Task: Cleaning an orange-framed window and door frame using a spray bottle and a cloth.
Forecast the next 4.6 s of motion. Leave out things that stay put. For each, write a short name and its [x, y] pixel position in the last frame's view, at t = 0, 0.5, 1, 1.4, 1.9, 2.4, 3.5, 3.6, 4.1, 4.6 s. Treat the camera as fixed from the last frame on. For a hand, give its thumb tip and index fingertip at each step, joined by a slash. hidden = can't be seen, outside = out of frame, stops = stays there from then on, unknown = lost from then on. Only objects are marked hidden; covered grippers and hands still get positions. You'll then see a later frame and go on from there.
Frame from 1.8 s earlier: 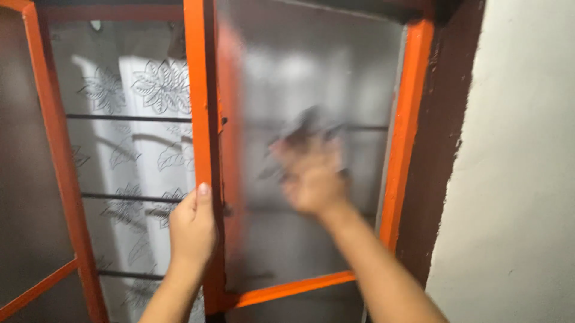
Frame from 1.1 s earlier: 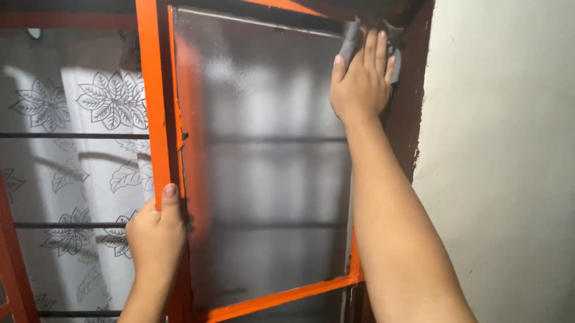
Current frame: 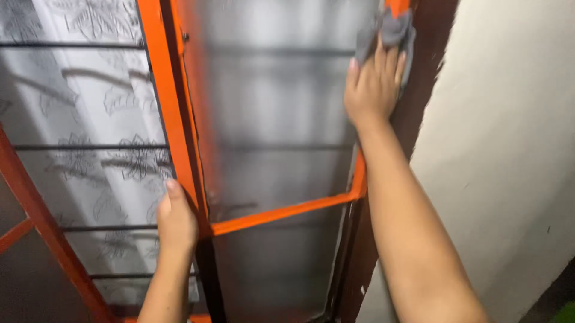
gray cloth: [388, 40] [336, 191] [345, 201] [258, 207] [226, 264] [219, 223] [244, 233] [307, 220] [209, 240] [204, 270]
frosted window panel with orange and black frame: [279, 193] [297, 195] [285, 203] [279, 194] [280, 185] [286, 189] [264, 197] [258, 196] [261, 195] [249, 196]
left hand: [171, 183]/[188, 204] [196, 210]/[208, 208] [180, 217]/[210, 207] [161, 228]/[215, 222] [137, 230]/[203, 226] [140, 238]/[195, 243] [132, 245]/[173, 230] [128, 242]/[177, 232] [116, 246]/[171, 240] [98, 244]/[166, 239]
right hand: [352, 64]/[372, 58] [304, 206]/[313, 181] [324, 211]/[325, 194] [247, 224]/[248, 200] [195, 276]/[204, 267] [182, 246]/[184, 222] [226, 246]/[222, 234] [284, 231]/[290, 223] [174, 265]/[183, 240] [178, 288]/[182, 272]

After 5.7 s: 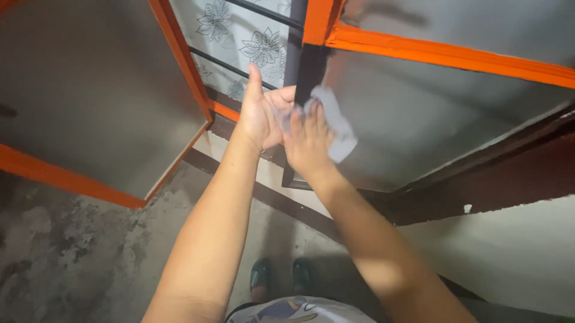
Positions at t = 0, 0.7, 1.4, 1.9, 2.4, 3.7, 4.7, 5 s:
gray cloth: [327, 118] [342, 114] [357, 121] [515, 110] [338, 105] [446, 112] [409, 172] [406, 195]
frosted window panel with orange and black frame: [445, 56] [431, 65] [421, 60] [400, 59] [391, 55] [361, 41] [365, 57] [406, 78]
left hand: [248, 64]/[317, 90] [262, 94]/[290, 87] [285, 100]/[295, 94] [280, 103]/[296, 101] [275, 100]/[294, 100] [266, 102]/[271, 104] [261, 142]/[277, 149] [299, 142]/[307, 148]
right hand: [284, 133]/[296, 109] [297, 130]/[302, 110] [321, 138]/[329, 114] [473, 81]/[523, 74] [302, 115]/[312, 87] [402, 108]/[434, 97] [375, 165]/[392, 162] [387, 180]/[399, 184]

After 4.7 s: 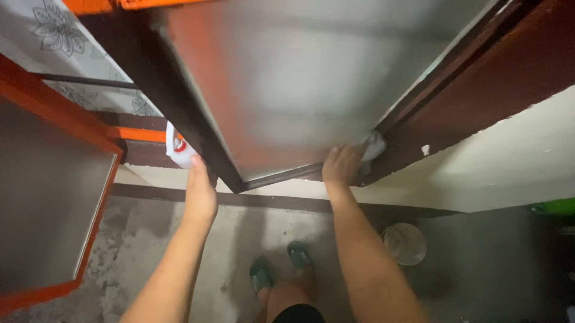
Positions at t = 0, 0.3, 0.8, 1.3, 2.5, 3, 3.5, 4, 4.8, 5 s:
gray cloth: [370, 148] [375, 170] [318, 183] [308, 193] [396, 159] [360, 152] [281, 166] [283, 177] [377, 96] [339, 89]
frosted window panel with orange and black frame: [301, 36] [349, 50] [360, 69] [342, 73] [342, 73] [359, 66] [348, 64] [338, 67] [319, 52] [318, 44]
left hand: [193, 155]/[219, 156] [233, 146]/[250, 148] [248, 144]/[259, 143] [255, 190]/[248, 185] [265, 166]/[239, 140] [282, 151]/[280, 137] [274, 145]/[274, 139] [224, 137]/[262, 136] [216, 132]/[230, 155] [221, 125]/[241, 123]
right hand: [336, 147]/[352, 140] [352, 159]/[367, 160] [287, 190]/[304, 175] [321, 192]/[319, 185] [381, 158]/[379, 157] [353, 152]/[360, 148] [269, 166]/[267, 163] [279, 177]/[272, 165] [341, 109]/[344, 108] [296, 106]/[321, 103]

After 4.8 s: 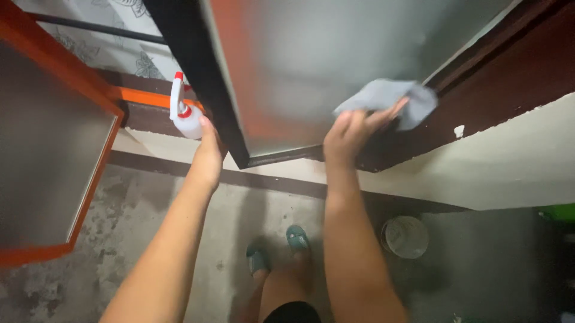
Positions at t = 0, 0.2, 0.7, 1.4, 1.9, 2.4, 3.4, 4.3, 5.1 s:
gray cloth: [388, 99] [344, 87] [368, 105] [304, 138] [306, 149] [269, 126] [277, 141] [252, 75] [263, 76]
frosted window panel with orange and black frame: [328, 36] [327, 27] [321, 20] [330, 27] [349, 33] [386, 13] outside outside [399, 5]
left hand: [203, 122]/[220, 146] [205, 117]/[231, 114] [202, 114]/[224, 111] [216, 111]/[233, 107] [224, 111]/[249, 110] [244, 113]/[259, 114] [258, 120]/[281, 130] [185, 48]/[242, 31] [205, 47]/[238, 71]
right hand: [345, 109]/[349, 108] [292, 103]/[321, 102] [349, 108]/[336, 109] [330, 130]/[328, 129] [300, 136]/[298, 137] [256, 126]/[246, 123] [266, 166]/[267, 155] [243, 105]/[234, 74] [258, 105]/[270, 83]

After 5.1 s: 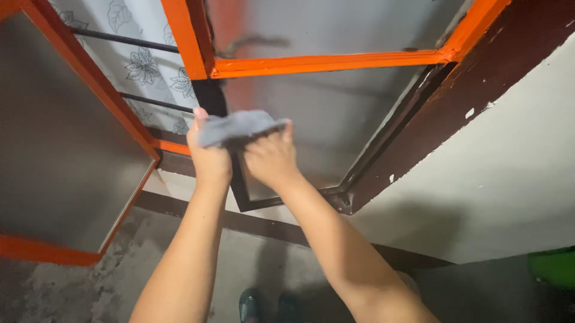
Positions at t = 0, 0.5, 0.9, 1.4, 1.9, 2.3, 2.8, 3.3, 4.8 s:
gray cloth: [241, 128] [297, 120] [390, 61] [324, 186] [327, 143] [324, 132] [307, 158] [292, 223] [302, 209]
frosted window panel with orange and black frame: [328, 63] [291, 69] [263, 97] [247, 101] [243, 89] [264, 88] [261, 74] [251, 70] [299, 73]
left hand: [198, 115]/[223, 128] [193, 141]/[174, 123] [240, 194]/[194, 183] [263, 199]/[225, 183] [262, 200]/[226, 178] [257, 208]/[238, 181] [239, 204]/[242, 194] [241, 206]/[246, 200] [271, 217]/[270, 204]
right hand: [242, 151]/[247, 133] [271, 145]/[283, 152] [344, 92]/[379, 69] [307, 187]/[317, 182] [310, 151]/[323, 133] [309, 142]/[314, 136] [321, 145]/[321, 150] [293, 211]/[293, 216] [312, 202]/[299, 191]

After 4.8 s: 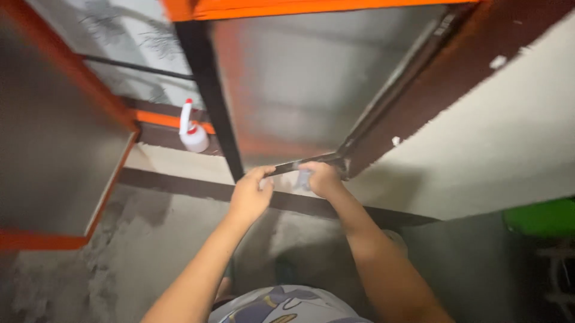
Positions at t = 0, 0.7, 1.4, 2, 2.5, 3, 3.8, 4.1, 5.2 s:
gray cloth: [304, 179] [105, 205] [52, 175] [178, 188] [290, 130] [292, 137] [264, 196] [242, 202] [139, 173]
white spray bottle with red nozzle: [192, 132] [143, 127] [151, 112] [211, 198] outside outside [332, 211] [297, 229] [169, 175]
frosted window panel with orange and black frame: [323, 27] [291, 57] stops
left hand: [271, 183]/[271, 169] [87, 201]/[95, 195] [3, 169]/[56, 156] [173, 182]/[184, 197] [294, 102]/[296, 137] [295, 102]/[313, 137] [265, 189]/[274, 203] [244, 193]/[250, 196] [134, 170]/[146, 182]
right hand: [315, 174]/[304, 161] [145, 157]/[145, 122] [141, 111]/[150, 84] [213, 191]/[226, 152] unknown

